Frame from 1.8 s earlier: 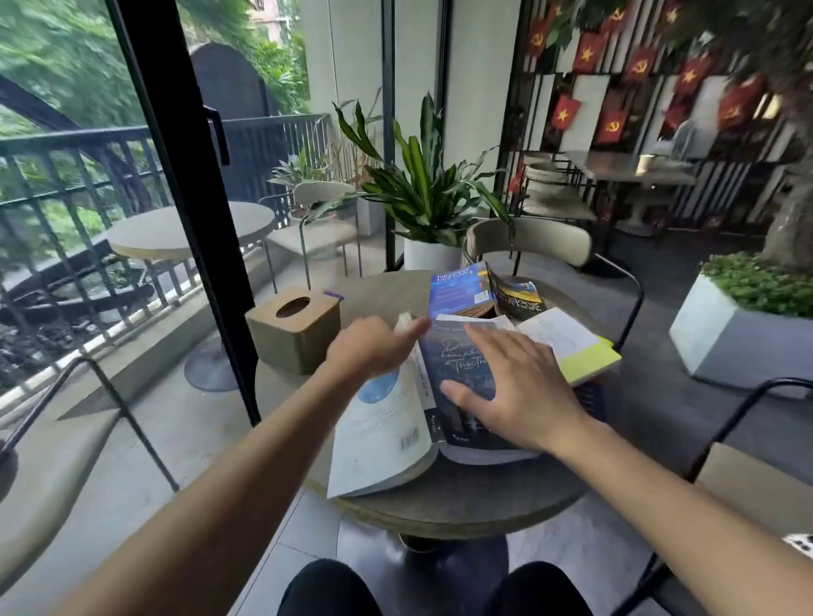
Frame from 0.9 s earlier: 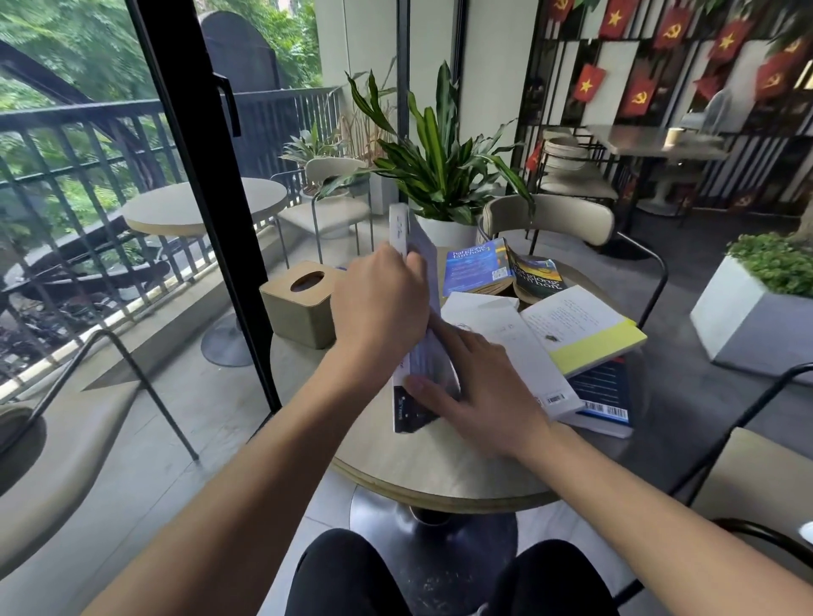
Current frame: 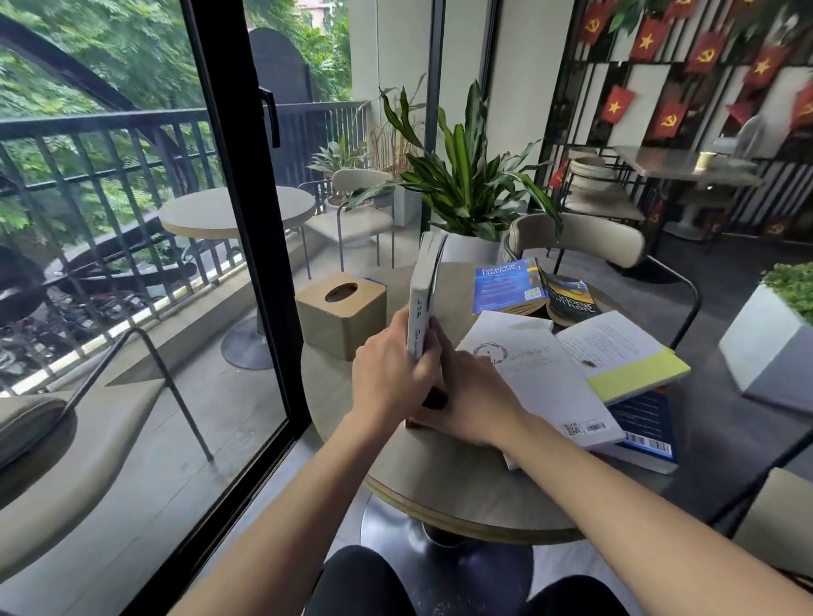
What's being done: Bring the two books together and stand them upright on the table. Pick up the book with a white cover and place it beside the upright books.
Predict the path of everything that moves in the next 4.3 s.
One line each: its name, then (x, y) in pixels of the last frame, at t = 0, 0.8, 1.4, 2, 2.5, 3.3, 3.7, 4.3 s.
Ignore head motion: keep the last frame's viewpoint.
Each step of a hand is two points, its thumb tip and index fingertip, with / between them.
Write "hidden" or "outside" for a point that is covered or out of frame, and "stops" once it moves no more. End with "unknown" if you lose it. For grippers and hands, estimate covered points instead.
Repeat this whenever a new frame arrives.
paperback with dark blue front and white back: (422, 311) (420, 308) (422, 310) (421, 313) (432, 317) (422, 323) (425, 315) (447, 316)
white book with wreath drawing: (540, 381) (516, 385) (532, 390) (510, 301) (468, 315) (440, 321) (441, 315) (462, 315)
white book with lavender spine: (480, 331) (480, 331) (480, 331) (480, 331) (480, 331) (480, 331) (480, 331) (490, 357)
left hand: (432, 328)/(420, 324) (426, 330)/(421, 332) (430, 328)/(420, 338) (430, 364)/(413, 320) (484, 396)/(439, 308) (436, 371)/(419, 312) (434, 376)/(418, 316) (444, 376)/(434, 309)
right hand: (404, 400)/(435, 309) (486, 384)/(548, 338) (508, 380)/(568, 361) (536, 292)/(543, 293) (453, 296)/(455, 275) (417, 283)/(431, 236) (512, 328)/(553, 313) (472, 342)/(515, 322)

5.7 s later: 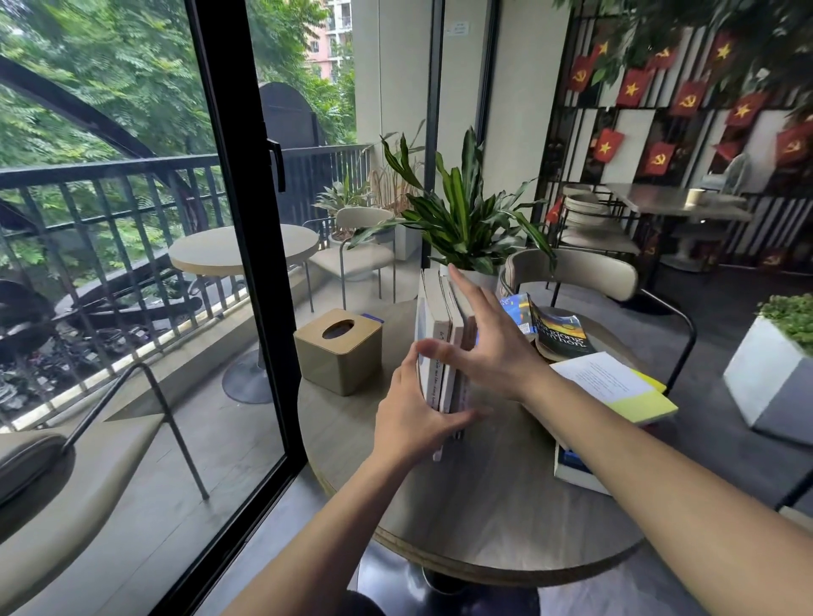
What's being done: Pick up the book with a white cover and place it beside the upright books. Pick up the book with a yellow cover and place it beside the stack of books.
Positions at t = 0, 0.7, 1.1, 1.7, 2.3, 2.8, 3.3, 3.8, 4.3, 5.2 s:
paperback with dark blue front and white back: (432, 362) (430, 344) (435, 343) (434, 339) (436, 343) (452, 347) (463, 348) (465, 341) (463, 343) (465, 349)
white book with wreath drawing: (446, 362) (440, 344) (448, 346) (447, 342) (449, 346) (465, 351) (478, 352) (481, 342) (479, 342) (480, 352)
white book with lavender spine: (461, 349) (453, 335) (461, 345) (470, 340) (474, 347) (488, 352) (506, 351) (508, 344) (506, 345) (509, 365)
white book with yellow band: (615, 387) (615, 387) (615, 387) (578, 395) (564, 387) (533, 376) (521, 369) (512, 380) (506, 377) (509, 368)
left hand: (492, 408)/(425, 342) (472, 387)/(431, 343) (463, 389)/(436, 337) (462, 389)/(438, 345) (468, 389)/(439, 344) (476, 397)/(453, 356) (505, 382)/(460, 343) (523, 407)/(462, 343) (511, 404)/(450, 341) (508, 404)/(455, 342)
right hand: (420, 341)/(451, 262) (422, 336)/(432, 284) (484, 324)/(496, 286) (563, 380)/(642, 379) (569, 371)/(624, 358) (548, 328)/(550, 300) (516, 294)/(512, 281) (445, 338)/(486, 270) (451, 334)/(476, 283) (558, 409)/(648, 400)

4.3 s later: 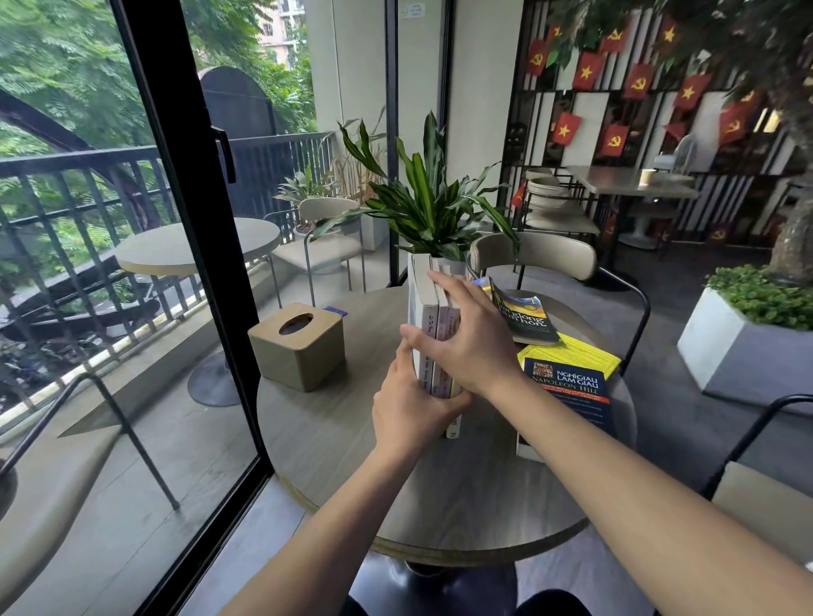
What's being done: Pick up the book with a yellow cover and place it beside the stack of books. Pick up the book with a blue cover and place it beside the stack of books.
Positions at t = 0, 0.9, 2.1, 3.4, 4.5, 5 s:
paperback with dark blue front and white back: (422, 330) (423, 336) (419, 324) (418, 314) (416, 316) (422, 314)
white book with yellow band: (457, 362) (462, 351) (458, 333) (454, 318) stops
blue paperback with yellow and black design: (518, 314) (518, 314) (518, 314) (466, 278) (496, 278) (466, 300)
left hand: (471, 388)/(409, 329) (468, 388)/(414, 330) (465, 373)/(409, 322) (460, 361)/(411, 314) (459, 363)/(413, 316) (477, 351)/(425, 317)
right hand: (406, 322)/(430, 268) (518, 389)/(603, 374) (477, 339)/(528, 303) (491, 307)/(501, 301) (495, 347)/(513, 332) (445, 399)/(438, 350)

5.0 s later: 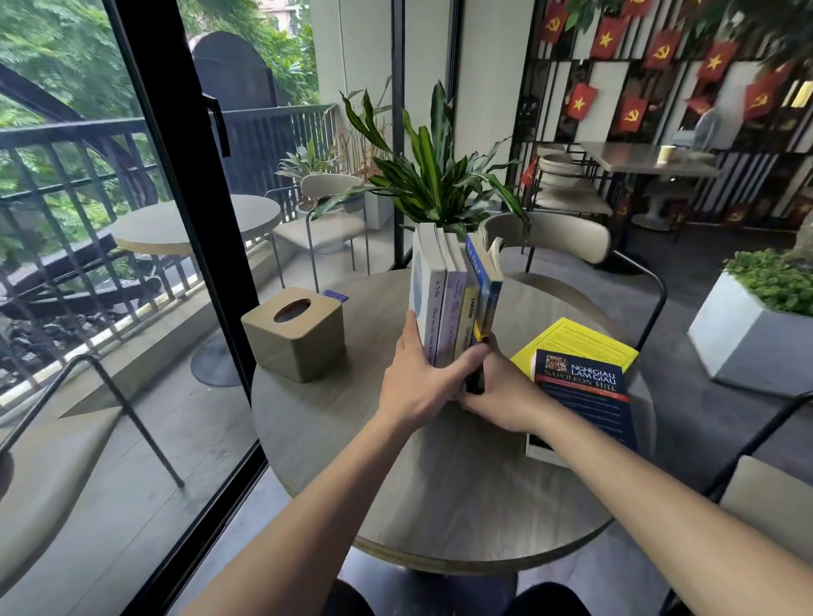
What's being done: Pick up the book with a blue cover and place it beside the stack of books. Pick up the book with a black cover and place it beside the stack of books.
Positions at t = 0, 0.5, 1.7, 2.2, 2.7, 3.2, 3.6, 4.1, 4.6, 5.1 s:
white book with lavender spine: (457, 306) (454, 295) (443, 298) (444, 299) (448, 313) (449, 312) (448, 304) stops
blue paperback with yellow and black design: (484, 298) (479, 291) (477, 304) (480, 308) (478, 314) (477, 308) (474, 301) (472, 299) (471, 309) (471, 309)
black Napoleon Hill book: (582, 404) (582, 404) (582, 412) (557, 370) (512, 333) (495, 326) stops
left hand: (487, 346)/(431, 305) (495, 319)/(422, 286) (479, 318)/(417, 297) (479, 318)/(417, 298) (493, 360)/(421, 308) (487, 378)/(414, 307) (491, 356)/(415, 306) (486, 344)/(410, 313) (496, 345)/(412, 310) (496, 345)/(416, 315)
right hand: (451, 395)/(445, 341) (434, 375)/(441, 318) (524, 390)/(618, 364) (558, 323)/(600, 326) (505, 313)/(530, 304) (443, 330)/(495, 246) (426, 315)/(465, 238) (435, 309)/(483, 236) (530, 325)/(576, 293) (527, 364)/(613, 351)

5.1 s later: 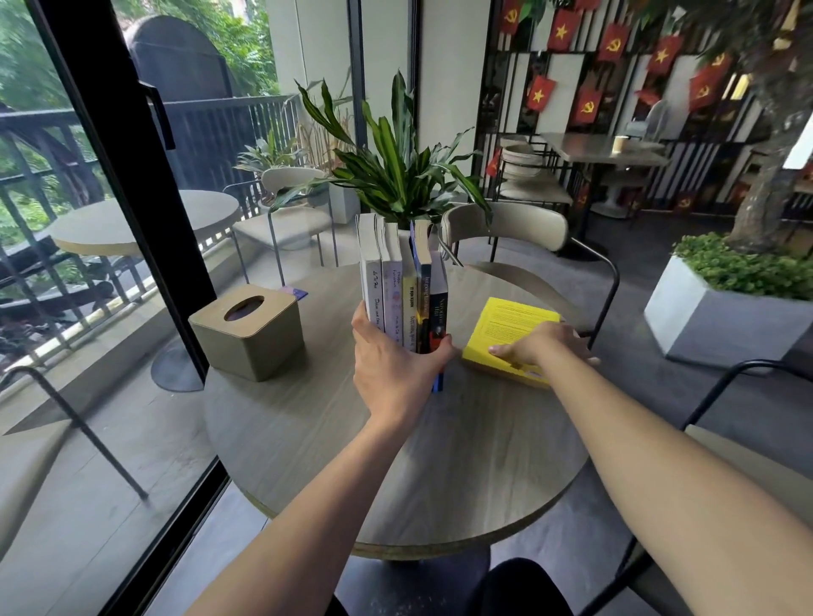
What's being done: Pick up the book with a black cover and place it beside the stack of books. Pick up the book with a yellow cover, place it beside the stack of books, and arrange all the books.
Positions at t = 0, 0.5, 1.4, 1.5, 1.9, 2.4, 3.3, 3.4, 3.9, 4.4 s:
paperback with dark blue front and white back: (372, 292) (372, 294) (375, 301) (375, 301) (381, 301) (376, 305) (374, 306) (372, 306) (354, 311) (358, 312)
white book with wreath drawing: (387, 295) (388, 296) (391, 303) (390, 304) (395, 304) (390, 307) (388, 308) (386, 308) (373, 311) (374, 312)
white book with lavender spine: (396, 296) (397, 297) (400, 304) (401, 305) (406, 305) (400, 307) (398, 308) (397, 309) (388, 310) (384, 311)
bright yellow book: (512, 338) (508, 310) (454, 317) (455, 317) (453, 307) (440, 301) (442, 303) (442, 303) (442, 300) (434, 304)
tan tissue box: (248, 330) (248, 330) (248, 330) (248, 330) (248, 330) (248, 330) (248, 330) (248, 330) (245, 328) (288, 337)
left hand: (449, 333)/(370, 307) (451, 336)/(372, 306) (443, 360)/(379, 303) (432, 358)/(378, 297) (423, 371)/(384, 301) (378, 378)/(365, 296) (381, 376)/(362, 296) (376, 382)/(361, 303) (358, 366)/(337, 290) (382, 366)/(365, 307)
right hand: (484, 351)/(565, 334) (527, 325)/(544, 329) (423, 358)/(436, 313) (406, 359)/(433, 305) (400, 356)/(430, 301) (398, 355)/(428, 295) (397, 351)/(431, 294) (398, 351)/(432, 292) (395, 348)/(432, 292) (402, 352)/(424, 302)

